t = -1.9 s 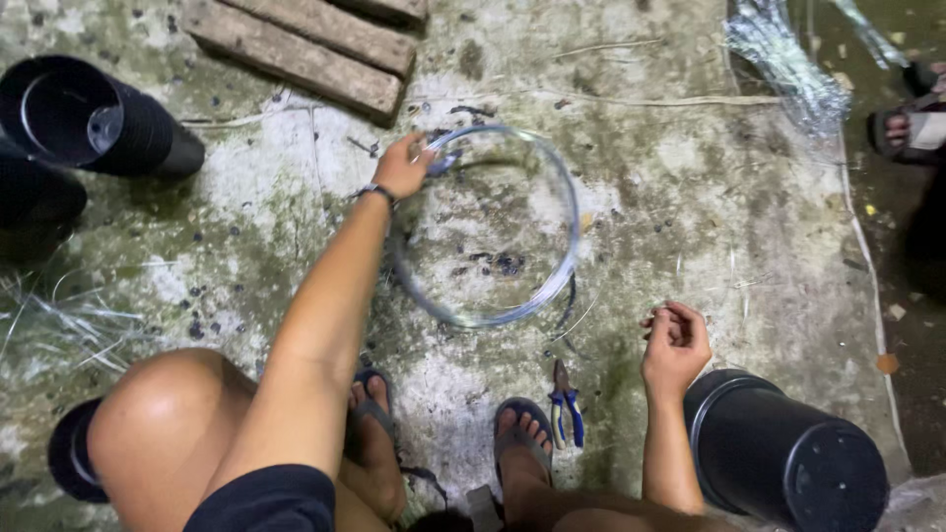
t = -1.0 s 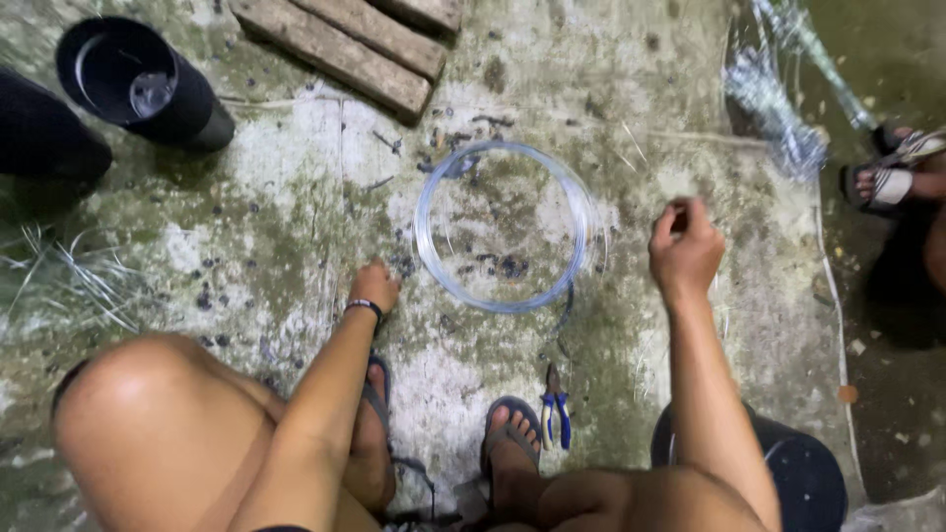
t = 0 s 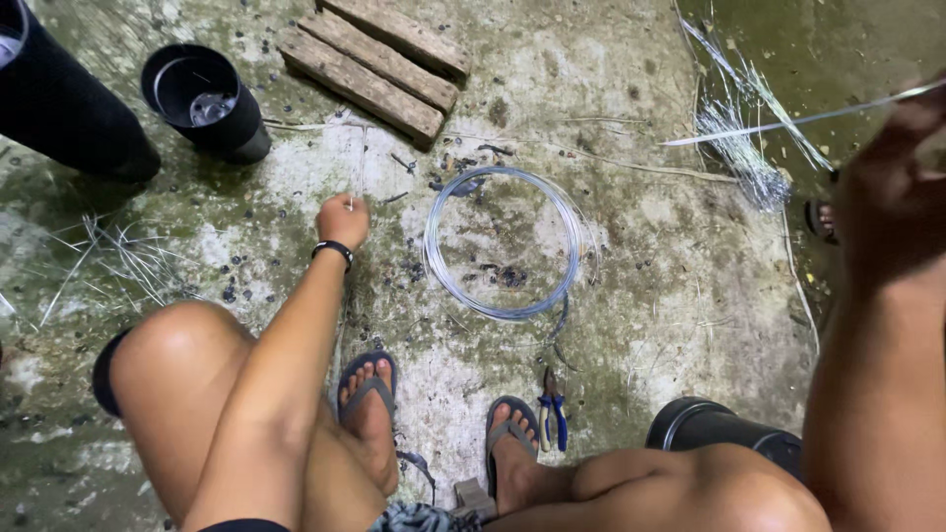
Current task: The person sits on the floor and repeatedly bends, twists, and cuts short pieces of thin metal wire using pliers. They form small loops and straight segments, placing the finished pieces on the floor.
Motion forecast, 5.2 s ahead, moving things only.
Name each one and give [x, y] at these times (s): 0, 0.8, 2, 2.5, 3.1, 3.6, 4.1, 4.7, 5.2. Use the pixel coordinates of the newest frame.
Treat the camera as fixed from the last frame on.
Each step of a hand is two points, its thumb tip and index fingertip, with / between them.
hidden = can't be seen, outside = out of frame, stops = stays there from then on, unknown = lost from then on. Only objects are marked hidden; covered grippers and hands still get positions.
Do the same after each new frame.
coil of silver wire: [503, 242] [503, 242] [503, 242] [510, 227] [511, 232] [510, 227] [516, 225] [518, 215] [542, 206]
short straight wire piece: [813, 117] [576, 170] hidden hidden hidden hidden hidden hidden [508, 62]
left hand: [360, 199]/[357, 205] [546, 196]/[542, 194] [441, 196]/[414, 205] [441, 243]/[445, 250] [482, 304]/[488, 310] [472, 298]/[479, 307] [445, 343]/[451, 348] [391, 189]/[383, 150] [502, 87]/[498, 92]
right hand: [838, 121]/[832, 122] [600, 183]/[605, 171] [493, 336]/[485, 330] [492, 339]/[485, 326] [547, 167]/[534, 169] [531, 156]/[525, 153] [535, 75]/[528, 75] [523, 91]/[518, 90] [522, 80]/[507, 85]

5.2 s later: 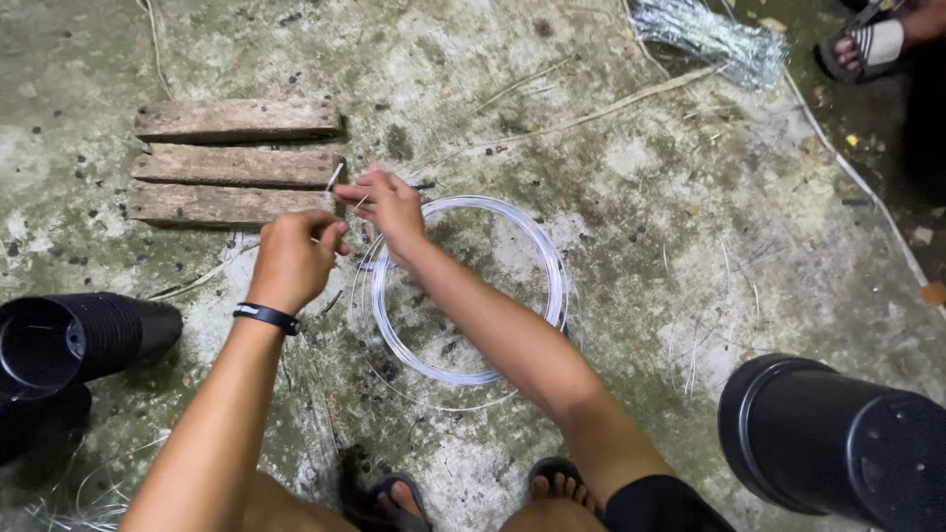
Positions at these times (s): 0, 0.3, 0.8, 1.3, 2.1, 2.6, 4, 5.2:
coil of silver wire: [469, 290] [447, 291] stops
short straight wire piece: [331, 192] [294, 221] [254, 195] [198, 180] [272, 263] [338, 336] [445, 358] [464, 374]
left hand: [339, 225]/[342, 227] [314, 230]/[317, 231] [240, 216]/[243, 222] [163, 223]/[166, 232] [175, 255]/[193, 250] [339, 357]/[352, 349] [410, 344]/[421, 320] [437, 362]/[454, 341]
right hand: [372, 172]/[360, 184] [492, 213]/[511, 187] [501, 156]/[500, 160] [527, 152]/[523, 154] [568, 87]/[566, 74] [538, 216]/[541, 208] [467, 382]/[455, 370] [495, 428]/[483, 424]

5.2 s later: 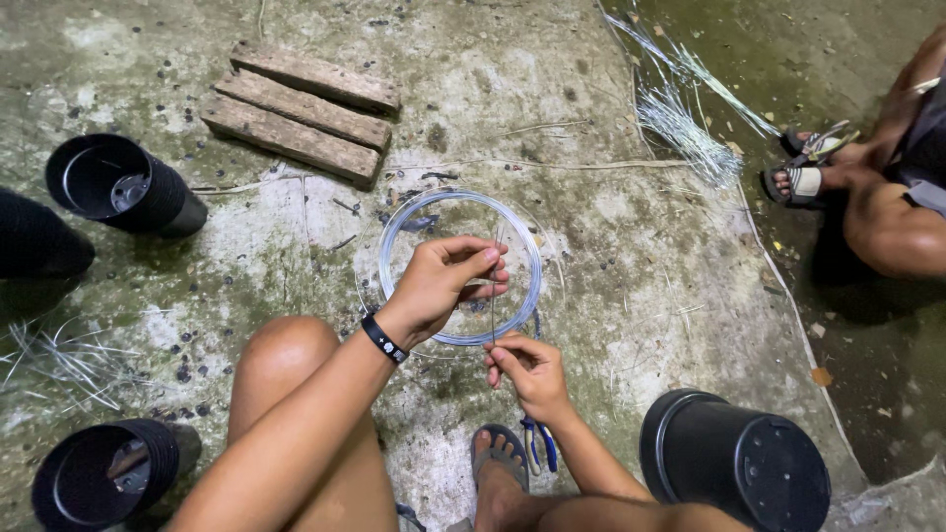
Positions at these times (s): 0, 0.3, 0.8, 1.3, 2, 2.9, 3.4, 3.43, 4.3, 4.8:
short straight wire piece: [494, 288] [490, 288] [526, 292] [531, 293] [538, 292] [542, 296] [541, 296] [541, 296] [548, 293] [575, 283]
left hand: [489, 254]/[502, 250] [489, 258]/[500, 256] [515, 292]/[523, 295] [521, 297]/[532, 300] [528, 300]/[536, 303] [532, 305]/[540, 305] [534, 304]/[543, 308] [534, 304]/[542, 307] [538, 301]/[548, 301] [552, 308]/[562, 305]
right hand: [496, 353]/[486, 349] [494, 356]/[484, 353] [541, 293]/[536, 276] [540, 292]/[537, 280] [551, 290]/[545, 288] [548, 290]/[545, 292] [545, 289]/[544, 292] [547, 289]/[544, 291] [557, 283]/[556, 286] [597, 255]/[597, 258]

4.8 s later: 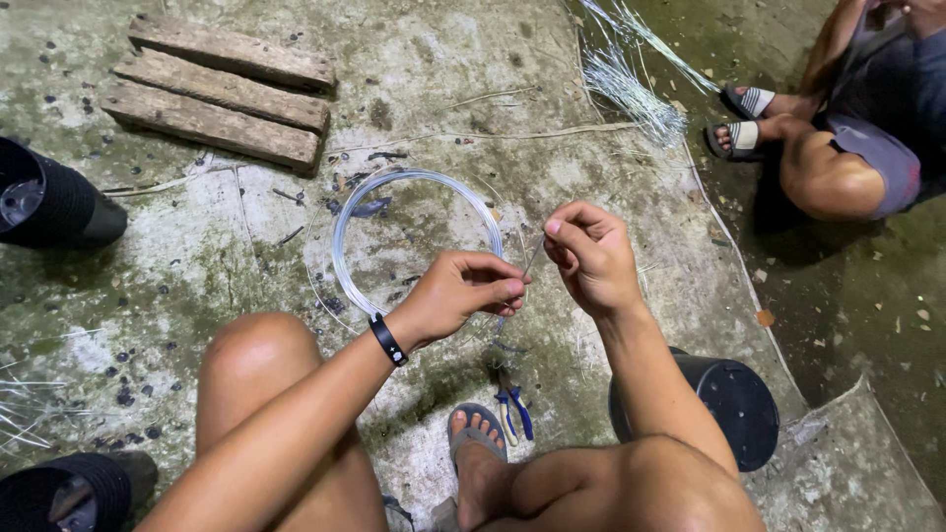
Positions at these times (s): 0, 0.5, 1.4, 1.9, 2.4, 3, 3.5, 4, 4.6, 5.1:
short straight wire piece: [534, 257] [543, 249] [554, 244] [547, 251] [545, 250] [554, 254] [550, 261] [548, 256] [541, 260] [545, 294]
left hand: [513, 285]/[522, 280] [522, 278]/[531, 276] [530, 276]/[544, 279] [530, 278]/[532, 287] [529, 282]/[534, 287] [532, 289]/[541, 290] [530, 290]/[540, 294] [527, 288]/[537, 293] [528, 285]/[532, 288] [544, 303]/[547, 305]
right hand: [554, 226]/[554, 229] [566, 216]/[566, 221] [580, 211]/[580, 215] [567, 217]/[566, 221] [568, 219]/[554, 221] [578, 227]/[567, 232] [574, 237]/[565, 241] [567, 230]/[566, 239] [561, 229]/[554, 237] [571, 451]/[572, 459]

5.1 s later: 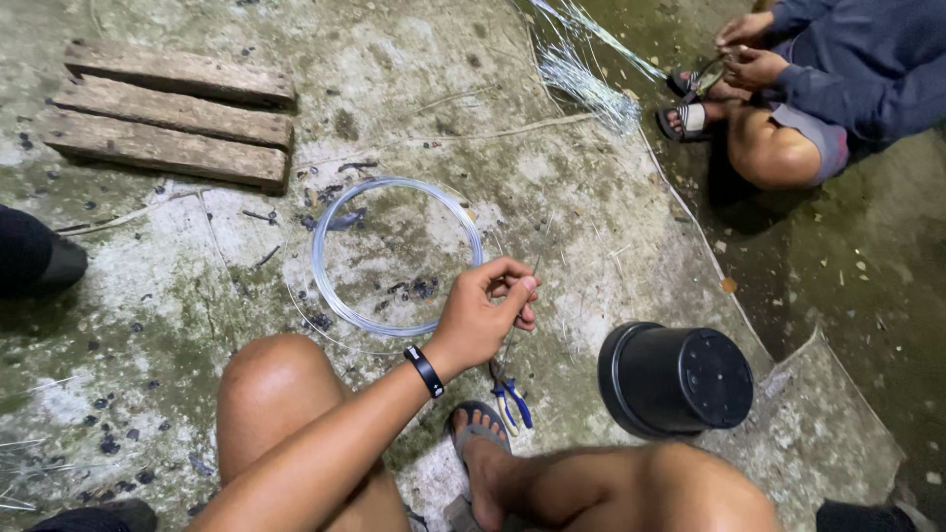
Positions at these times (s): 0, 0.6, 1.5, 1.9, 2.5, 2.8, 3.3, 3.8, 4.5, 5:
short straight wire piece: [532, 275] [492, 256] [493, 263] [504, 262] [479, 238] [472, 239] [474, 225] [477, 227] [474, 255] [475, 252]
left hand: [532, 283]/[535, 285] [487, 248]/[492, 247] [476, 235]/[481, 234] [490, 247]/[492, 237] [458, 223]/[461, 215] [450, 221]/[448, 211] [491, 249]/[489, 241] [466, 220]/[473, 216] [409, 182]/[419, 180] [421, 190]/[417, 167]
right hand: [572, 422]/[574, 430] [507, 302]/[498, 284] [509, 286]/[504, 286] [515, 282]/[511, 281] [518, 276]/[510, 273] [518, 277]/[512, 276] [512, 268]/[506, 264] [518, 282]/[513, 280] [526, 322]/[522, 323] [533, 320]/[529, 321]

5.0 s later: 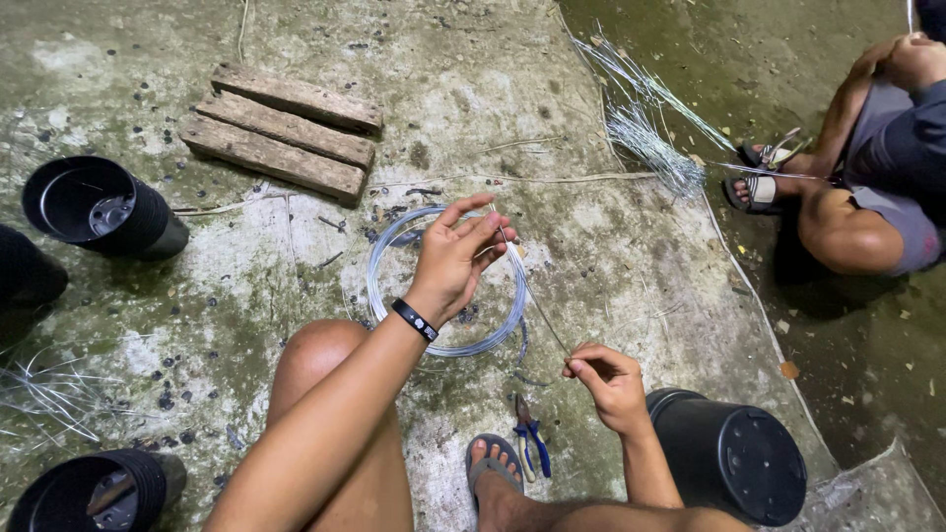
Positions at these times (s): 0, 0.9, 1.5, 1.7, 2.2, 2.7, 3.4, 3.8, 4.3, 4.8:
short straight wire piece: [529, 287] [533, 287] [535, 286] [533, 284] [533, 285] [546, 286] [562, 299] [561, 318] stops
left hand: [492, 221]/[491, 201] [496, 223]/[496, 205] [503, 227]/[499, 201] [498, 224]/[494, 201] [498, 224]/[492, 199] [522, 243]/[515, 219] [550, 268]/[544, 242] [552, 276]/[552, 251] [551, 279]/[550, 252] [544, 276]/[547, 269]
right hand: [574, 365]/[570, 366] [580, 362]/[575, 359] [581, 360]/[576, 357] [582, 359]/[576, 357] [585, 357]/[579, 355] [568, 342]/[571, 316] [568, 307]/[571, 302] [564, 319]/[558, 319] [558, 321]/[555, 320] [554, 326]/[552, 326]

